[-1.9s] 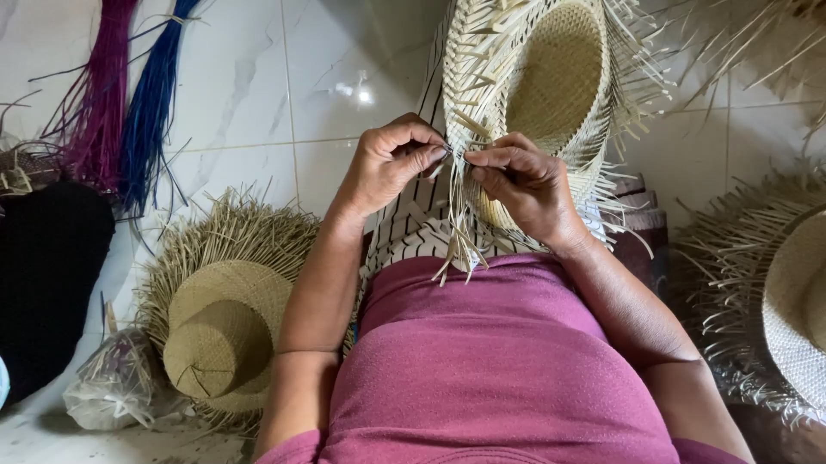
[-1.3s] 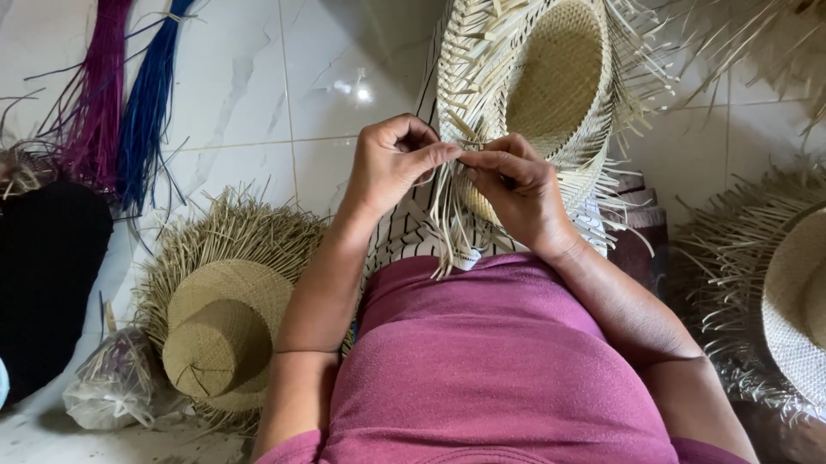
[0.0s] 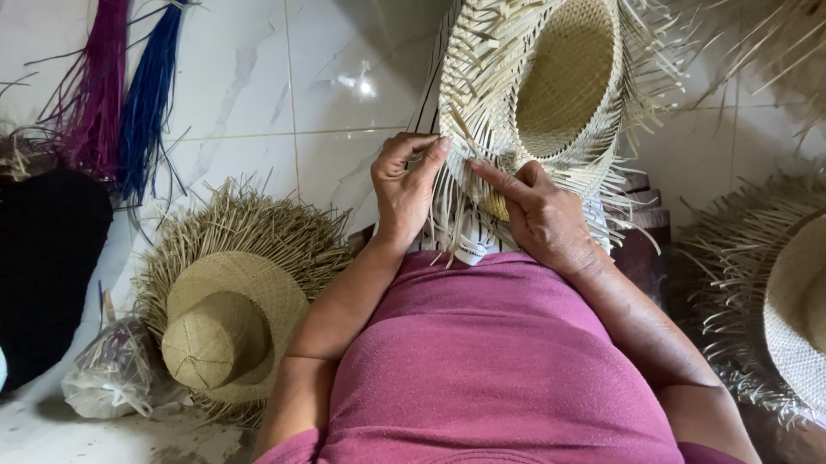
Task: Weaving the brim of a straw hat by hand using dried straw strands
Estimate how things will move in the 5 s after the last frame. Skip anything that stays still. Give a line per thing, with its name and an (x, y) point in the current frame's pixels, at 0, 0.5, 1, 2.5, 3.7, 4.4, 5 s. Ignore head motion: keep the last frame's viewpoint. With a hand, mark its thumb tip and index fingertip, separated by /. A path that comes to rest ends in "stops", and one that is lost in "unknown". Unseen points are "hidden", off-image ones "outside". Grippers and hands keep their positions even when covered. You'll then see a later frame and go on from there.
left hand: (449, 146)/(446, 142) (446, 132)/(436, 146) (434, 141)/(441, 155) (452, 154)/(449, 145) (443, 166)/(446, 137) (440, 169)/(453, 163) (442, 166)/(442, 161)
right hand: (514, 190)/(478, 165) (511, 188)/(476, 164) (506, 186)/(476, 166) (486, 178)/(472, 166) (475, 175)/(471, 169) stops

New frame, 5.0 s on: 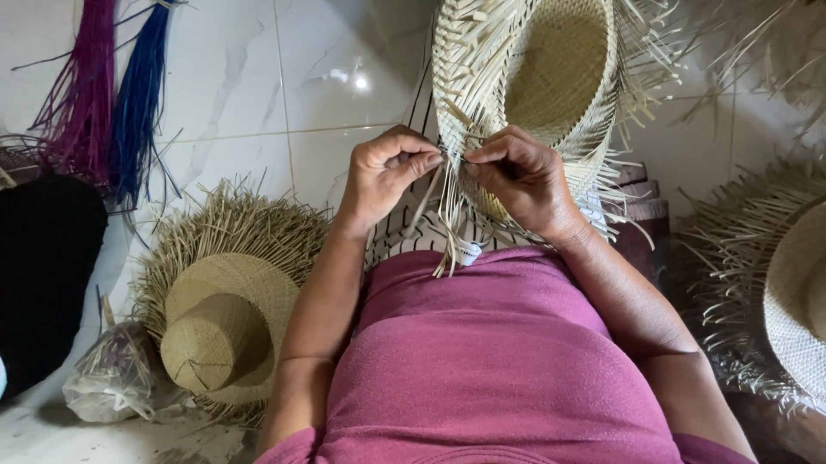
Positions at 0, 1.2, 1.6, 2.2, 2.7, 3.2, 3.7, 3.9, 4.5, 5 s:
left hand: (438, 158)/(437, 152) (425, 145)/(407, 115) (448, 142)/(447, 147) (436, 149)/(434, 148) (418, 119)/(431, 140) (438, 136)/(426, 114) (442, 150)/(434, 129) (443, 153)/(434, 129) (452, 149)/(444, 138) (453, 154)/(447, 144)
right hand: (470, 167)/(472, 162) (480, 166)/(461, 153) (490, 170)/(451, 148) (498, 186)/(463, 156) (496, 178)/(461, 154) (505, 191)/(479, 178) (486, 173)/(472, 159) stops

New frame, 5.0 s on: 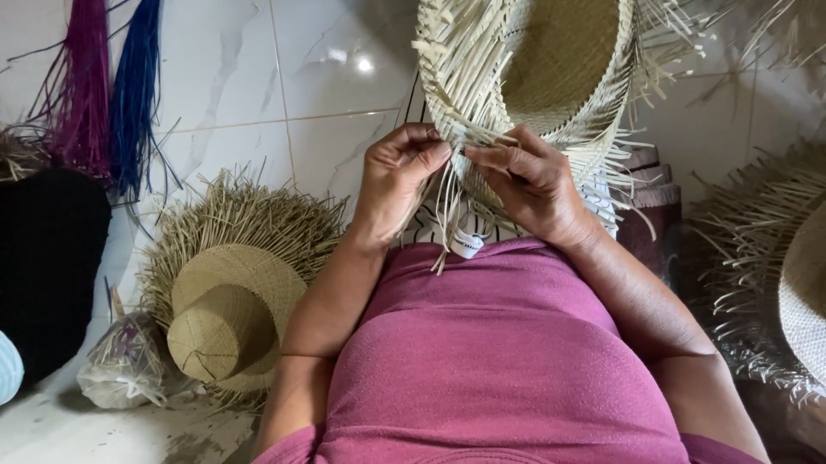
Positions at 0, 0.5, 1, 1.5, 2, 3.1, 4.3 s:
left hand: (451, 147)/(444, 137) (436, 154)/(441, 143) (443, 160)/(448, 141) (439, 161)/(429, 142) (435, 147)/(449, 141) (439, 150)/(435, 151) (460, 143)/(424, 117)

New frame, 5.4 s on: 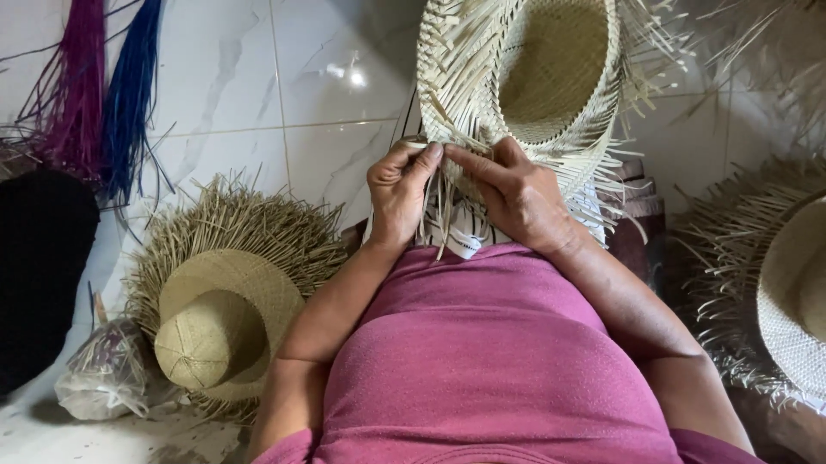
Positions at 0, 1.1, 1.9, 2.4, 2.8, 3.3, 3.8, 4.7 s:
left hand: (442, 145)/(447, 151) (442, 141)/(441, 155) (436, 144)/(441, 147) (442, 139)/(442, 136) (435, 143)/(439, 133) (443, 147)/(434, 125) (451, 151)/(447, 136) (435, 158)/(446, 148)
right hand: (483, 175)/(448, 150) (524, 201)/(496, 175) (523, 194)/(495, 172) (546, 196)/(526, 184) (486, 171)/(473, 157) (483, 172)/(470, 160) (489, 174)/(480, 170) (486, 170)/(462, 167)

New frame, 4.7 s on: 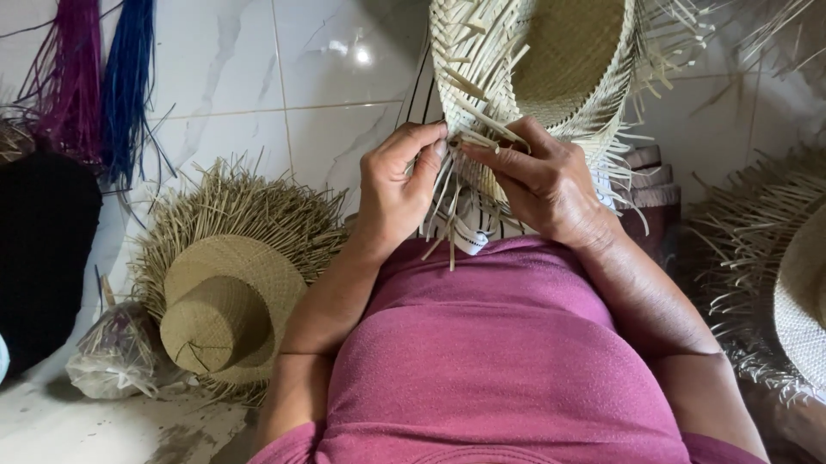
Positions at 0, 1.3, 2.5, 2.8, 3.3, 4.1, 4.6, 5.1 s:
left hand: (439, 144)/(451, 133) (418, 213)/(418, 185) (426, 135)/(445, 129) (449, 156)/(461, 154) (450, 143)/(450, 141) (471, 136)/(438, 111) (440, 139)/(440, 151) (445, 130)/(447, 141)
right hand: (493, 157)/(467, 154) (486, 152)/(490, 151) (479, 153)/(495, 158) (478, 152)/(492, 156) (477, 155)/(489, 156) (475, 159)/(477, 154) (488, 157)/(464, 137) (524, 176)/(483, 152)

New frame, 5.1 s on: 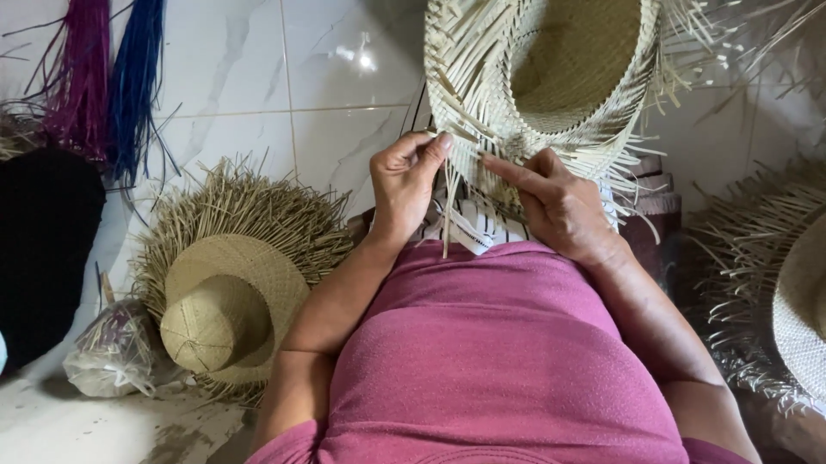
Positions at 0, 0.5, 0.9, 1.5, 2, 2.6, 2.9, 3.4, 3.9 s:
left hand: (452, 138)/(454, 149) (446, 142)/(449, 138) (448, 132)/(453, 145) (451, 141)/(450, 136) (455, 146)/(452, 133) (460, 149)/(457, 141) (466, 152)/(462, 143) (455, 162)/(462, 147) (439, 141)/(448, 109)
right hand: (528, 185)/(489, 161) (538, 194)/(509, 175) (532, 194)/(507, 176) (590, 173)/(589, 143) (498, 170)/(485, 162) (498, 172)/(484, 163) (499, 172)/(489, 165) (495, 170)/(486, 165) (488, 164)/(488, 159)

